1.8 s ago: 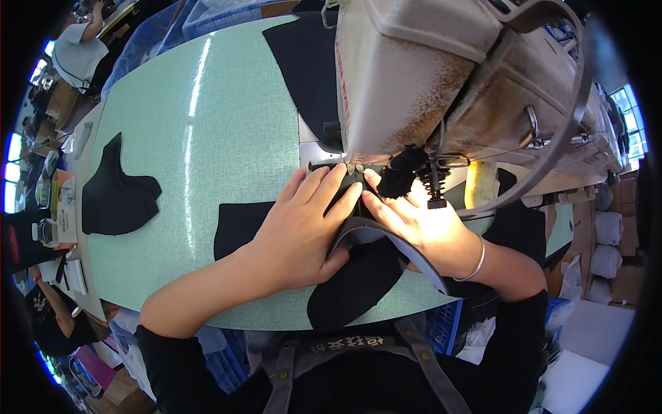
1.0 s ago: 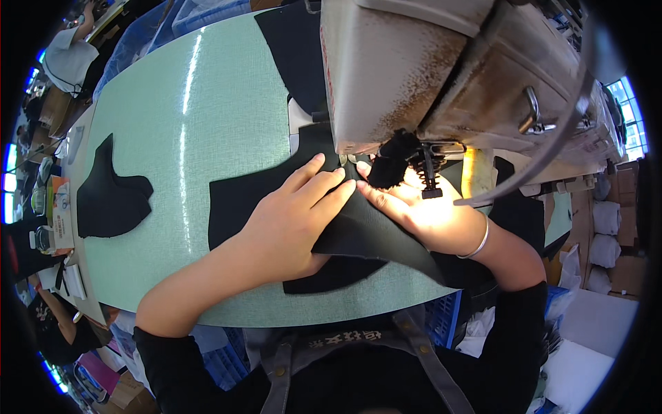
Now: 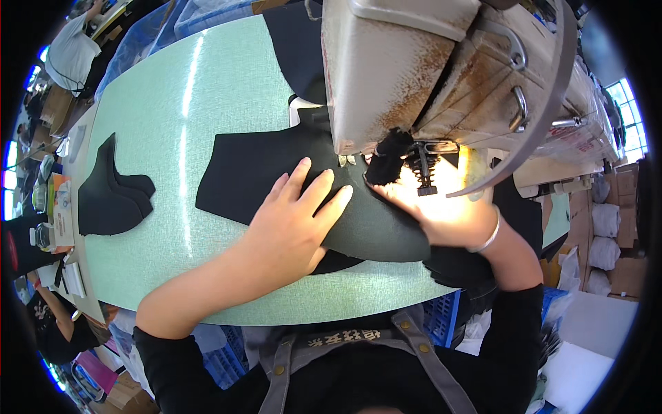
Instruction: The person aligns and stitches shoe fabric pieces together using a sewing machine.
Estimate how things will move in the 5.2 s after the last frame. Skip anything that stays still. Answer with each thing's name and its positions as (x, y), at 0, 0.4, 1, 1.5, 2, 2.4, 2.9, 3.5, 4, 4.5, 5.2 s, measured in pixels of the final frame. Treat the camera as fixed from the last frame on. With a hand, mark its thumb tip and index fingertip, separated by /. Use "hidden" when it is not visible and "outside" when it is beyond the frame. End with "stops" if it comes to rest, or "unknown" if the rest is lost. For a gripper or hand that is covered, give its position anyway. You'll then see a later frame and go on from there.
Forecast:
black fabric shoe piece: (295, 155) (293, 142) (293, 132) (295, 128) (299, 118) (302, 121) (299, 111) (297, 98) (295, 87) (292, 84) (293, 73)
black fabric shoe piece: (346, 262) (396, 208) (389, 201) (387, 209) (385, 198) (375, 205) (364, 178) (364, 180) (364, 163) hidden hidden
left hand: (317, 239)/(342, 193) (297, 205)/(337, 189) (298, 197)/(336, 187) (301, 199)/(333, 182) (304, 191)/(336, 174) (308, 201)/(338, 190) (329, 218)/(345, 201) (316, 195)/(332, 186) (310, 181)/(328, 173) (308, 184)/(329, 169) (273, 180)/(289, 154)
right hand: (411, 208)/(377, 178) (414, 197)/(397, 187) (413, 195)/(387, 174) (405, 199)/(398, 185) (410, 190)/(390, 173) (403, 192)/(366, 178) (387, 215)/(365, 199) (397, 191)/(375, 170) (394, 182)/(370, 164) (396, 184)/(378, 170) (412, 194)/(386, 168)

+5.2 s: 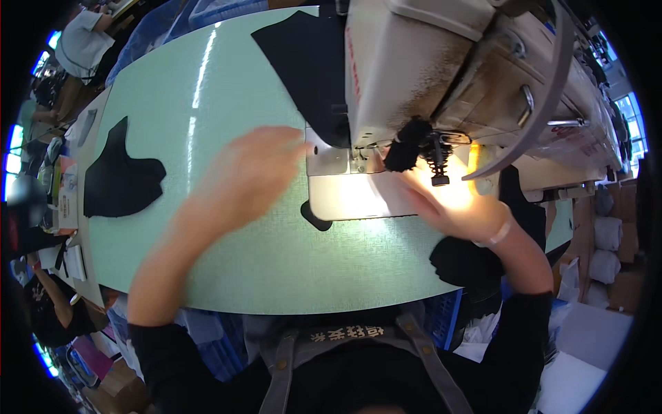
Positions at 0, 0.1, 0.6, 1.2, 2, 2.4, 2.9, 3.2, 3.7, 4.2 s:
black fabric shoe piece: (118, 179) (118, 179) (123, 177) (290, 207) (334, 196) (345, 221) (346, 225) (345, 225) (344, 215) (339, 206)
black fabric shoe piece: (522, 217) (522, 217) (491, 242) (430, 258) (390, 200) (384, 202) (383, 204) (382, 203) (381, 196) (376, 189)
left hand: (282, 173)/(300, 148) (175, 180)/(167, 141) (112, 204)/(108, 179) (255, 269)/(291, 217) (328, 236)/(344, 192) (337, 247)/(354, 213) (340, 264)/(356, 196) (340, 257)/(352, 201) (339, 258)/(357, 198) (338, 242)/(357, 187)
right hand: (419, 192)/(395, 165) (456, 243)/(438, 203) (494, 277)/(493, 235) (458, 270)/(436, 217) (405, 229)/(384, 193) (403, 233)/(380, 200) (400, 230)/(376, 199) (400, 229)/(377, 200) (395, 238)/(376, 199) (397, 221)/(374, 187)

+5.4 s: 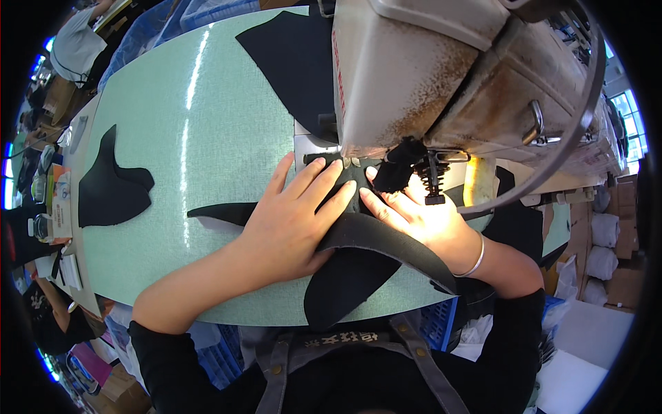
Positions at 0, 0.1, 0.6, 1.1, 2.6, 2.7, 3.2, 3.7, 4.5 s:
black fabric shoe piece: (326, 215) (325, 214) (329, 220) (317, 195) (289, 136) (290, 134) (290, 136) (292, 131) (296, 125)
black fabric shoe piece: (360, 202) (359, 201) (367, 204) (374, 203) (387, 208) (392, 204) (385, 210) (375, 205) (368, 215)
left hand: (330, 244)/(347, 188) (330, 243)/(346, 187) (306, 246)/(344, 194) (302, 238)/(342, 198) (283, 203)/(330, 190) (293, 208)/(337, 186) (295, 205)/(334, 193) (312, 207)/(342, 184) (322, 220)/(346, 195)
right hand: (390, 228)/(366, 191) (391, 230)/(365, 192) (405, 219)/(368, 192) (400, 208)/(374, 186) (412, 193)/(393, 179) (410, 197)/(396, 176) (411, 203)/(398, 190) (394, 208)/(373, 182) (391, 206)/(369, 181)

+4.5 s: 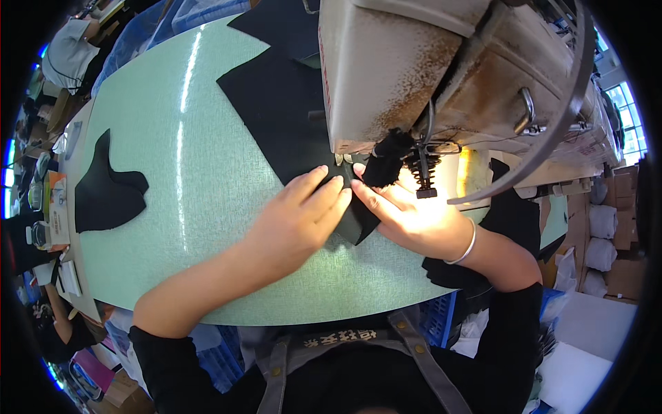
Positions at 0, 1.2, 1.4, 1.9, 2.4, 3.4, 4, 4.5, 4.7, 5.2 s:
black fabric shoe piece: (290, 124) (293, 98) (290, 93) (288, 86) (290, 83) (275, 75) stops
black fabric shoe piece: (364, 212) (360, 181) (359, 174) (360, 162) (352, 123) (331, 41) (331, 41) hidden hidden hidden
black fabric shoe piece: (106, 193) (106, 193) (106, 193) (106, 193) (106, 193) (109, 188) (80, 194) (258, 205) (272, 198) (286, 202)
black fabric shoe piece: (511, 215) (511, 215) (511, 215) (511, 215) (511, 215) (488, 241) (491, 240) (404, 249) (409, 253) (377, 229)
left hand: (318, 219)/(342, 193) (308, 199)/(328, 186) (306, 191)/(328, 178) (303, 186)/(325, 171) (302, 187)/(326, 166) (126, 217)/(108, 190) (71, 195)/(63, 181) (245, 275)/(281, 218) (239, 254)/(263, 204) (291, 253)/(309, 230)
right hand: (387, 203)/(364, 178) (392, 185)/(370, 170) (396, 181)/(371, 163) (397, 184)/(367, 165) (393, 184)/(367, 165) (485, 286)/(489, 223) (515, 238)/(512, 204) (444, 264)/(396, 219) (422, 232)/(400, 203) (398, 229)/(378, 193)

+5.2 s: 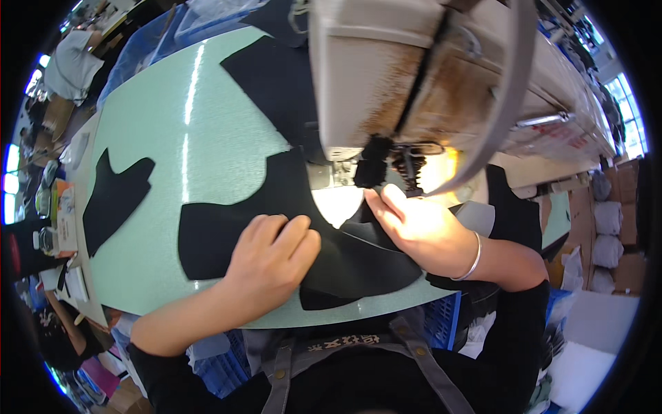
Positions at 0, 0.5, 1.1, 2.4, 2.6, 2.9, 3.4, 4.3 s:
black fabric shoe piece: (284, 207) (310, 239) (315, 237) (312, 220) (312, 219) (311, 210) (302, 194) (287, 166)
black fabric shoe piece: (372, 230) (364, 234) (359, 223) (359, 213) (362, 212) (365, 213) (375, 209) (383, 214)
left hand: (292, 258)/(309, 234) (322, 261)/(338, 221) (320, 276)/(339, 206) (325, 258)/(341, 186) (324, 258)/(340, 192) (321, 242)/(338, 190) (301, 235)/(336, 189) (295, 222)/(333, 201)
right hand: (396, 231)/(375, 197) (386, 248)/(367, 208) (384, 248)/(364, 213) (388, 223)/(359, 193) (391, 225)/(362, 197) (393, 218)/(360, 194) (392, 203)/(363, 182) (399, 208)/(364, 192)

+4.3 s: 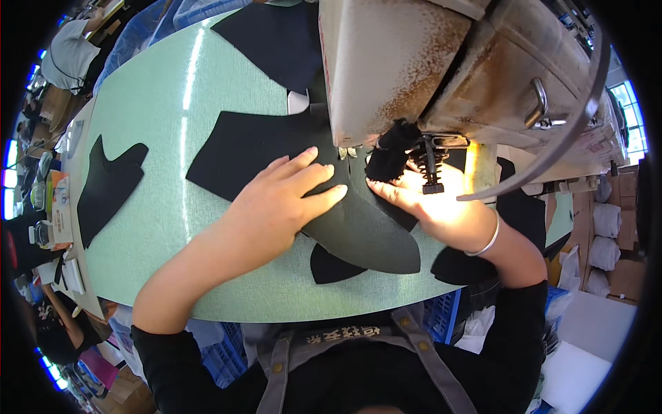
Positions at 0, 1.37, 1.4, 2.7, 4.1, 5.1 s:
black fabric shoe piece: (290, 153) (291, 122) (290, 123) (291, 90) (293, 67) (306, 61)
black fabric shoe piece: (391, 207) (383, 205) (384, 205) (366, 188) hidden hidden
black fabric shoe piece: (108, 185) (108, 185) (108, 185) (108, 185) (108, 185) (120, 169)
left hand: (296, 212)/(337, 191) (292, 202)/(326, 183) (291, 200)/(326, 184) (318, 203)/(334, 187) (309, 183)/(331, 154) (111, 199)/(107, 179)
right hand: (407, 201)/(371, 182) (406, 200)/(395, 185) (408, 197)/(396, 183) (395, 195)/(370, 178) (391, 175)/(371, 160) (483, 276)/(491, 237)

